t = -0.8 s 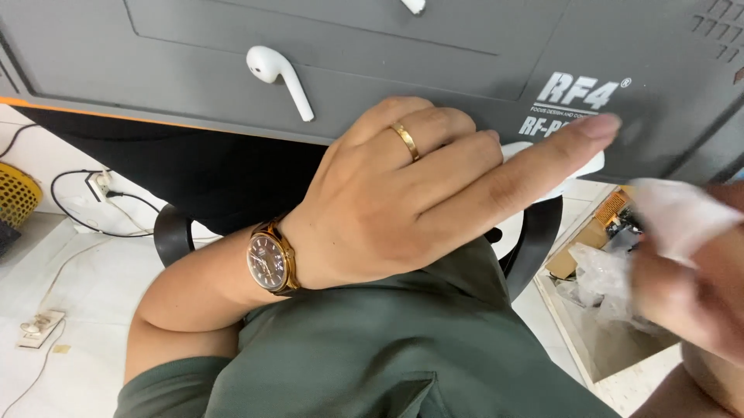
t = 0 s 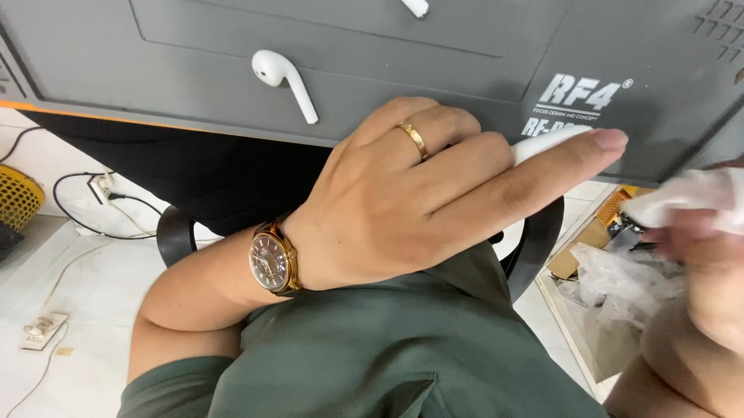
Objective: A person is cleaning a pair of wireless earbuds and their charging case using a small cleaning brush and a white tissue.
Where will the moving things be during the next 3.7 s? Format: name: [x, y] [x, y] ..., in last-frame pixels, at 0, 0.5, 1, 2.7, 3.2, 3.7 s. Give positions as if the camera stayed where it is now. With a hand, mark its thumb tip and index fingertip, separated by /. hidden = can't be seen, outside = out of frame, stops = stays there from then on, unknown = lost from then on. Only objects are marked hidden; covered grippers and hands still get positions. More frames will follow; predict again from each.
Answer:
white earbud charging case: [551, 153] [552, 154] [551, 180] [429, 261] [449, 230] [443, 199]
white tissue: [691, 197] [641, 159] [604, 218] hidden hidden [584, 184]
left hand: [478, 129]/[599, 141] [528, 138]/[596, 140] [539, 160]/[602, 167] [410, 277]/[482, 170] [523, 254]/[515, 184] [463, 213]/[507, 68]
right hand: [617, 210]/[630, 206] [651, 167]/[625, 185] [597, 199]/[606, 213] unknown

